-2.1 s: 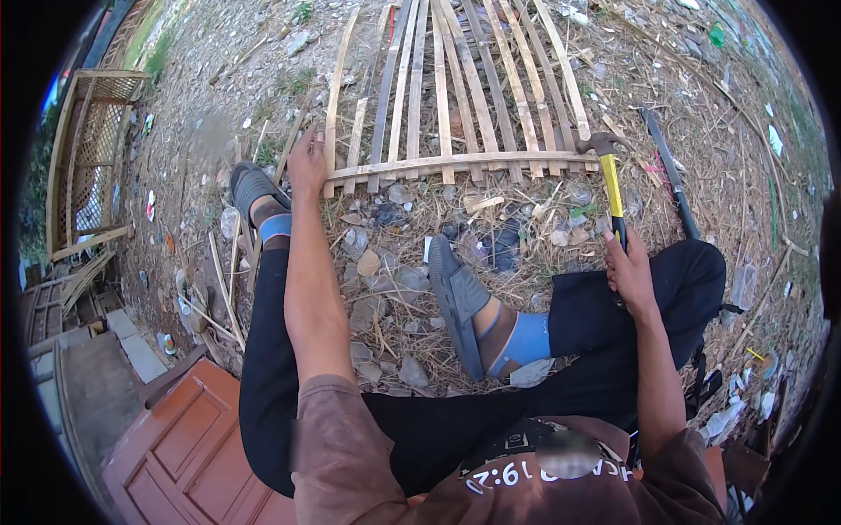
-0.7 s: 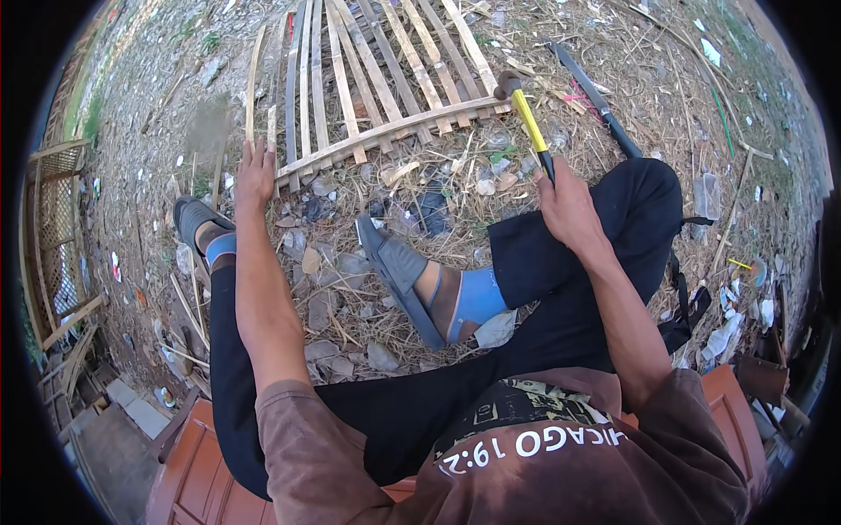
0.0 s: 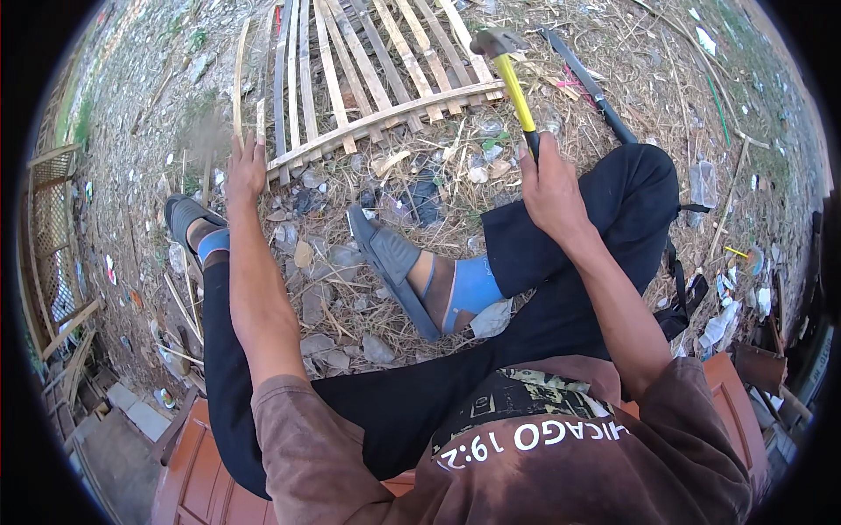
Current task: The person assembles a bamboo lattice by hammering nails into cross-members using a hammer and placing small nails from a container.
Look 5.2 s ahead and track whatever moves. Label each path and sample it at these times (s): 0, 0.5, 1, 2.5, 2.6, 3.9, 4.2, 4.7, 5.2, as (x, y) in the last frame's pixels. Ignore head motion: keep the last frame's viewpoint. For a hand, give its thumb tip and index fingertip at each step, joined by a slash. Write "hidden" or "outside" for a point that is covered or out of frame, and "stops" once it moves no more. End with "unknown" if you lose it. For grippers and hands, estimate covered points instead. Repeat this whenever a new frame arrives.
yellow-handled claw hammer: (520, 105) (493, 111) (671, 168) hidden hidden (646, 217) stops
left hand: (259, 144)/(247, 132) (261, 151)/(247, 139) (368, 130)/(358, 95) (353, 157)/(326, 113) (354, 156)/(326, 112) (376, 145)/(363, 109) (368, 147)/(356, 112) (383, 141)/(370, 109) (414, 105)/(405, 81)
right hand: (523, 149)/(535, 146) (507, 147)/(518, 145) (640, 205)/(641, 209) (660, 215)/(669, 200) (660, 212)/(669, 196) (698, 193)/(697, 190) (692, 188)/(694, 185) (699, 185)/(701, 183) (581, 99)/(584, 97)

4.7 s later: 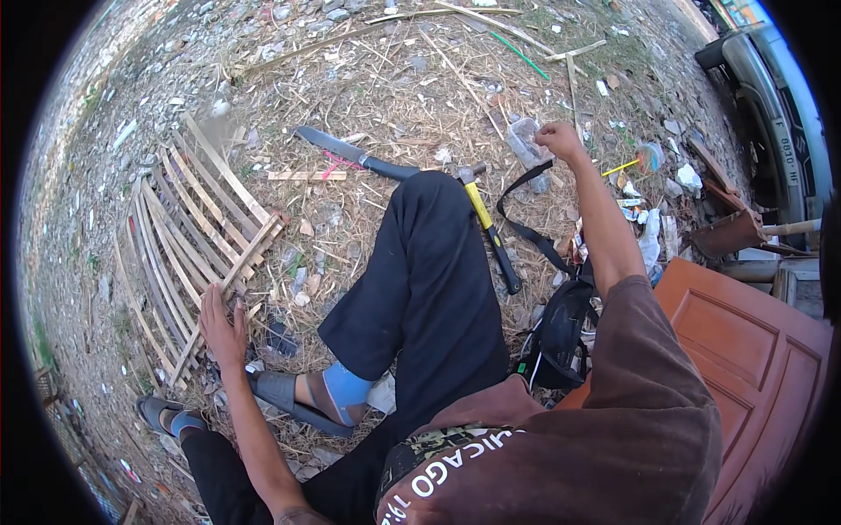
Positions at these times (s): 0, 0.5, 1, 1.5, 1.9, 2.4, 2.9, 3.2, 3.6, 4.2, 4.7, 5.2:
yellow-handled claw hammer: (485, 220) (485, 220) (485, 220) (485, 220) (485, 220) (485, 220) hidden hidden hidden (519, 241) (385, 173) (278, 260)
small nail: hidden (315, 190) (276, 268) hidden hidden hidden (300, 254) (296, 248) (241, 244) (248, 241) stops
left hand: (235, 304)/(214, 286) (226, 277)/(212, 262) (264, 266)/(273, 252) (251, 271)/(257, 260) (254, 276)/(259, 267) (248, 275)/(251, 268) (298, 260)/(299, 246) (290, 254)/(291, 249) (239, 244)/(236, 245) (246, 243)/(245, 245) stops
right hand: (533, 142)/(536, 136) (316, 195)/(321, 188) (279, 266)/(280, 262) (374, 148)/(368, 144) (541, 132)/(542, 126) (523, 124)/(526, 124) (299, 264)/(304, 238) (318, 257)/(320, 233) (493, 220)/(501, 205) (511, 248)/(517, 228) (394, 227)/(403, 233) (311, 292)/(319, 282)

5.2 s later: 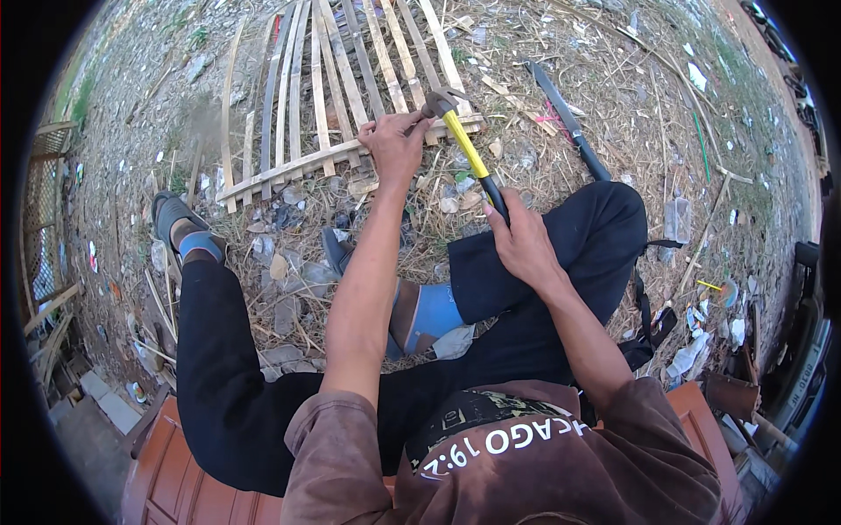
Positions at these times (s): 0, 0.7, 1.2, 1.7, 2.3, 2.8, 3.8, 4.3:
yellow-handled claw hammer: (473, 157) (491, 159) (477, 153) (469, 148) (477, 108) (473, 118) (478, 102) (492, 94)
right hand: (488, 210)/(497, 206) (499, 212)/(508, 211) (490, 203)/(499, 199) (487, 193)/(495, 190) (492, 167)/(504, 168) (491, 176)/(505, 175) (495, 162)/(508, 164) (494, 158)/(507, 161)

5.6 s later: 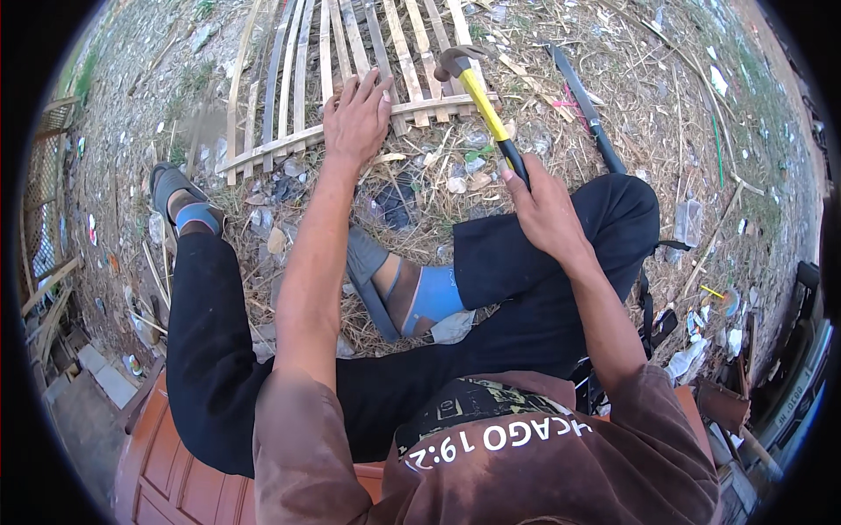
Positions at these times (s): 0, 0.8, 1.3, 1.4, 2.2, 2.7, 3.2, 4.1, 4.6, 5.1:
yellow-handled claw hammer: (490, 118) (503, 117) (507, 117) (487, 125) (473, 138) (485, 113) (537, 77) (589, 165) (582, 164) (577, 160)
bamboo slat lattice: (348, 63) (348, 63) (348, 63) (348, 63) (348, 63) (348, 63) (329, 117) (378, 79) (301, 39) outside
left hand: (385, 97)/(386, 77) (384, 95)/(380, 72) (383, 95)/(377, 71) (386, 90)/(380, 66) (387, 93)/(380, 67) (382, 96)/(375, 72) (387, 90)/(375, 69) (359, 96)/(364, 68) (336, 45)/(340, 13) (343, 10)/outside
right hand: (505, 171)/(519, 178) (507, 171)/(520, 176) (505, 166)/(517, 171) (497, 170)/(513, 176) (480, 179)/(495, 180) (488, 169)/(503, 178) (521, 140)/(529, 153) (573, 199)/(583, 211) (562, 204)/(572, 214) (555, 205)/(563, 213)

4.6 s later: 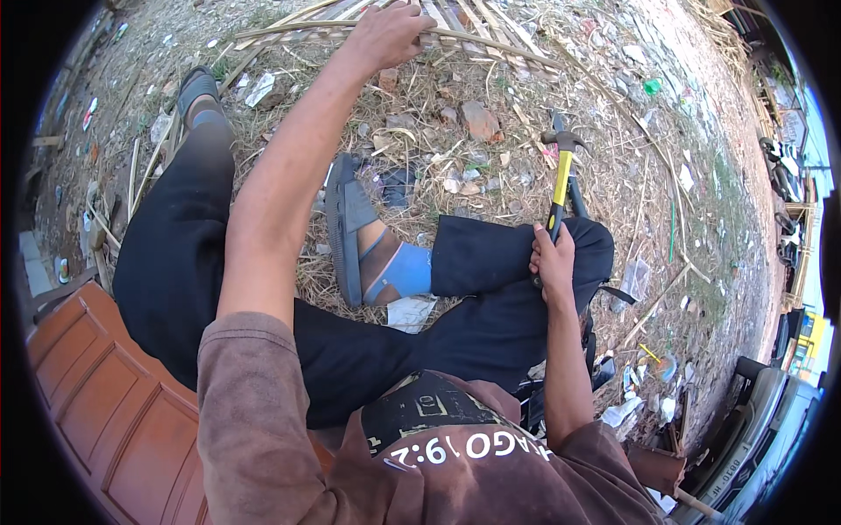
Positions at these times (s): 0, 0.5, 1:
bamboo slat lattice: (407, 21) (445, 3) outside
left hand: (411, 43)/(427, 23) (436, 20)/outside outside

